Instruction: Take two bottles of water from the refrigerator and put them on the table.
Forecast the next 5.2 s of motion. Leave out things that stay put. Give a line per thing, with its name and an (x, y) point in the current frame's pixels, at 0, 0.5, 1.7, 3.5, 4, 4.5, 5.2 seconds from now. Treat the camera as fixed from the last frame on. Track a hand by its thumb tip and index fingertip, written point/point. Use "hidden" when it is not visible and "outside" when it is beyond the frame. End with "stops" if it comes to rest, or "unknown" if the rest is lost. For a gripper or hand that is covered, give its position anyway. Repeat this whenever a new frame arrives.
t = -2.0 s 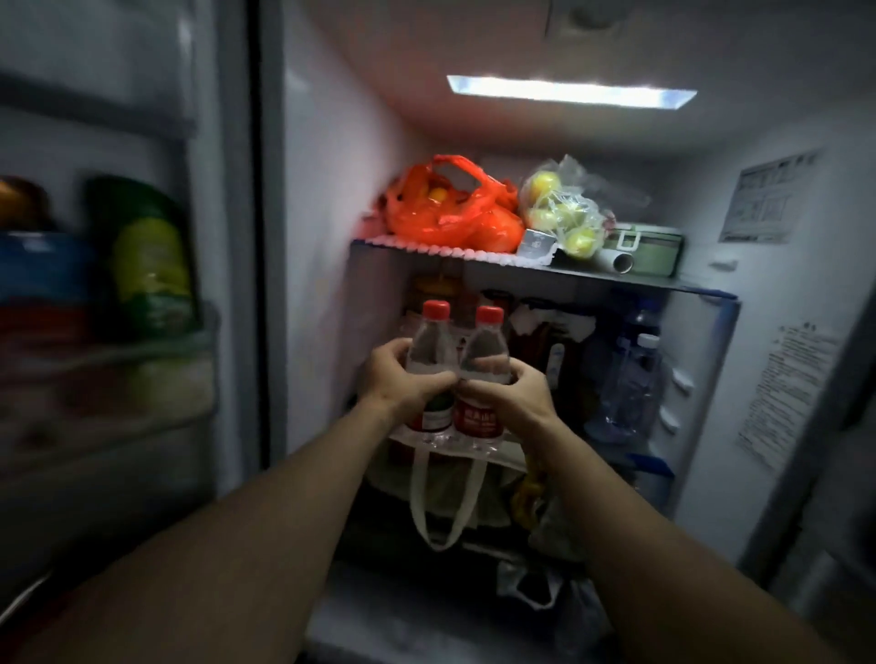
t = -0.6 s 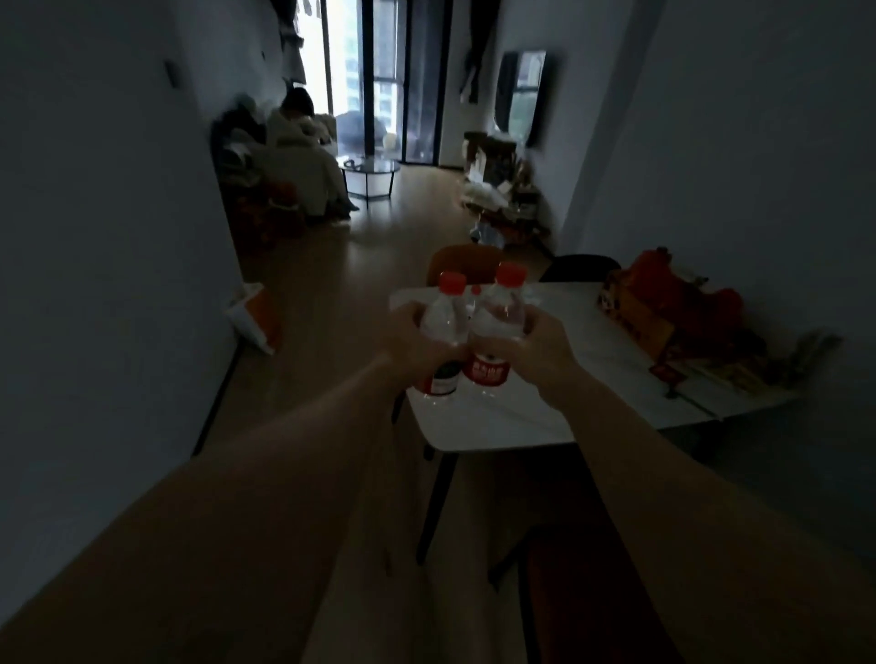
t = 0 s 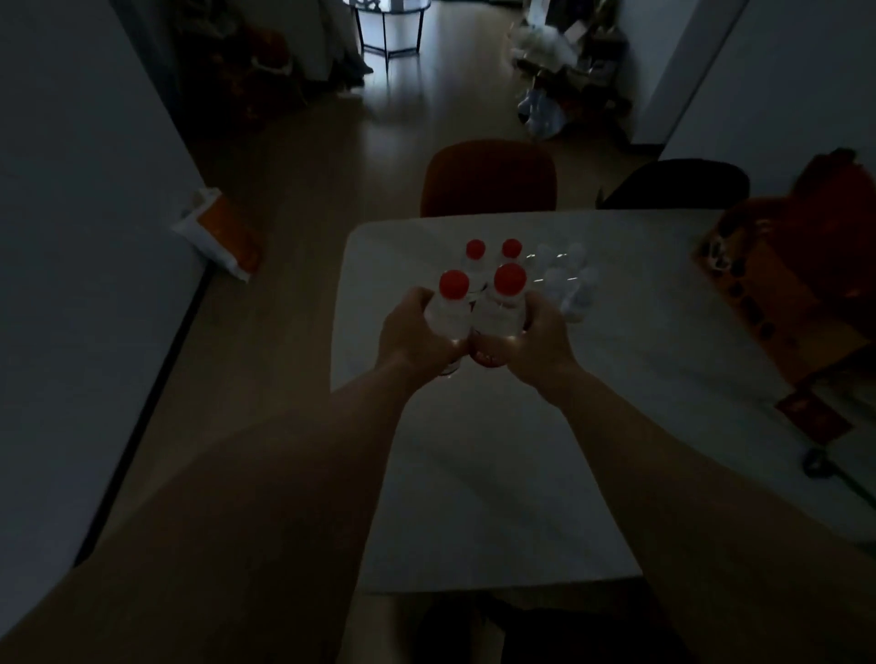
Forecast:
red-capped water bottle: (449, 318) (469, 310) (475, 296) hidden hidden hidden hidden
red-capped water bottle: (500, 314) (506, 319) (514, 298) hidden hidden hidden hidden
left hand: (479, 334)/(444, 306) (491, 322)/(465, 304) (491, 325)/(460, 307) unknown
right hand: (471, 330)/(495, 302) (485, 327)/(500, 324) (497, 322)/(505, 334) unknown

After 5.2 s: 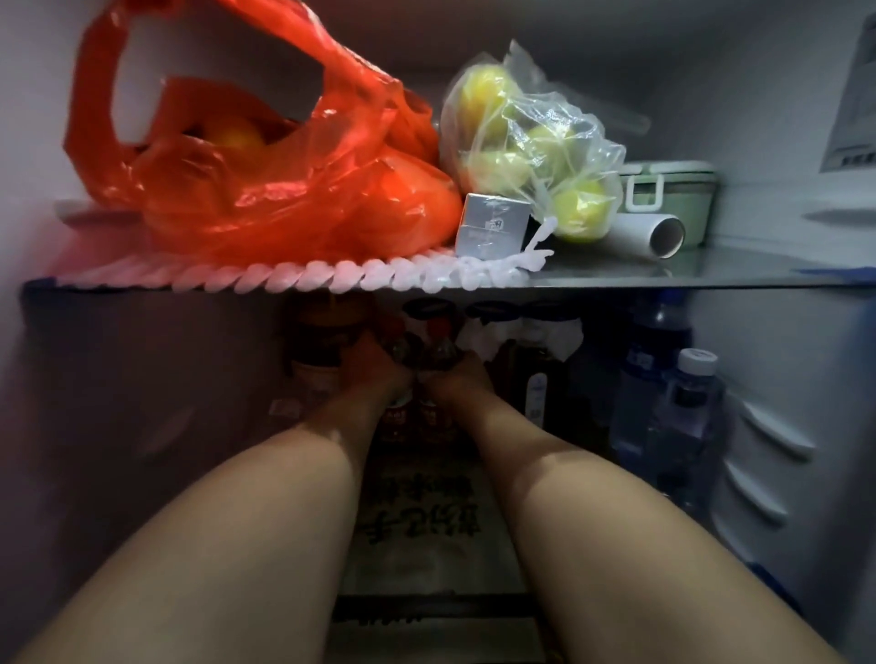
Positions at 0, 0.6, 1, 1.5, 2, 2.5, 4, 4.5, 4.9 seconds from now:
red-capped water bottle: (396, 381) (407, 447) (396, 582) hidden hidden hidden hidden hidden hidden
red-capped water bottle: (438, 381) (471, 450) (502, 562) hidden hidden hidden hidden hidden hidden
left hand: (419, 356)/(394, 339) (457, 469)/(413, 408) (459, 624)/(407, 533) unknown
right hand: (408, 370)/(436, 362) (441, 486)/(459, 450) (459, 642)/(476, 542) unknown

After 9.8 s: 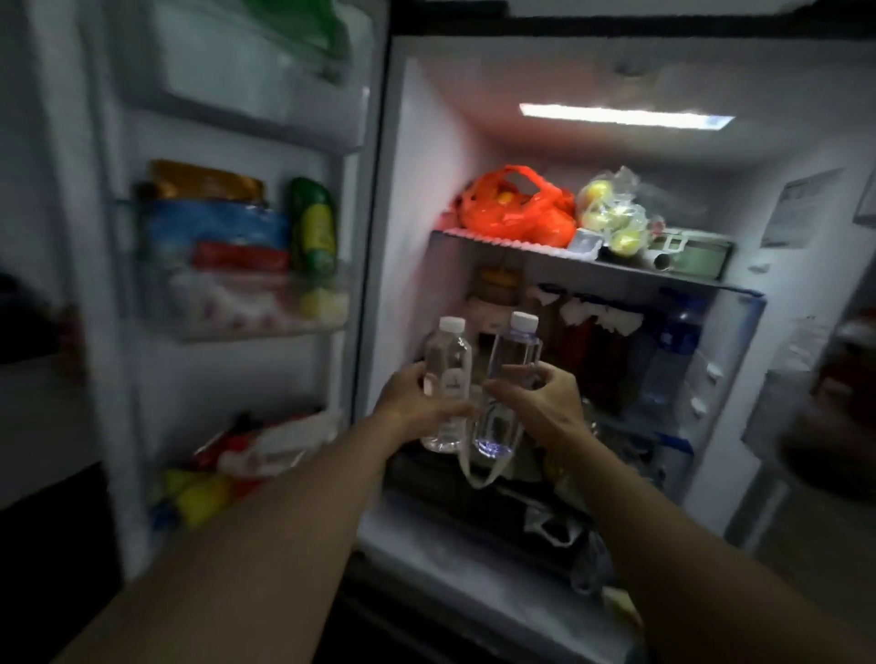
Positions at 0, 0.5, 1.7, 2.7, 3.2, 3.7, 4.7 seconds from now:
clear white-capped water bottle: (446, 385) outside outside outside outside outside outside
bluish white-capped water bottle: (508, 386) (120, 607) outside outside outside outside outside
left hand: (475, 414)/(455, 391) outside/(45, 611) outside outside unknown
right hand: (483, 386)/(501, 376) (49, 663)/(54, 621) outside outside outside outside outside

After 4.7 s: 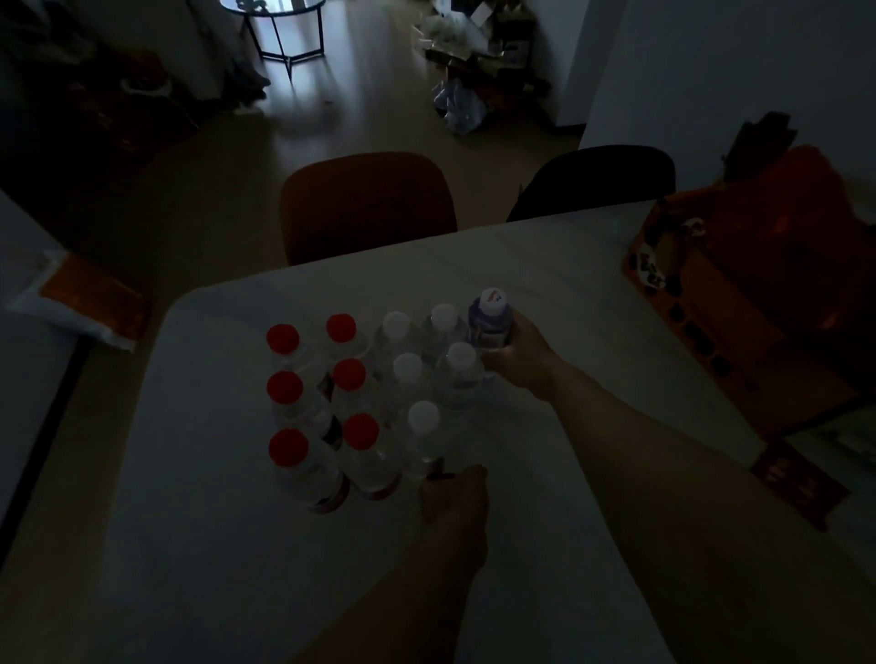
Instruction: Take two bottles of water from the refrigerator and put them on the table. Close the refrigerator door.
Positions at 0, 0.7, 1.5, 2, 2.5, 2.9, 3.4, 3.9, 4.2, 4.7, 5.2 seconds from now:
left hand: (487, 470)/(474, 470) (569, 237)/(557, 280) unknown
right hand: (479, 358)/(482, 325) (727, 216)/(679, 249) unknown

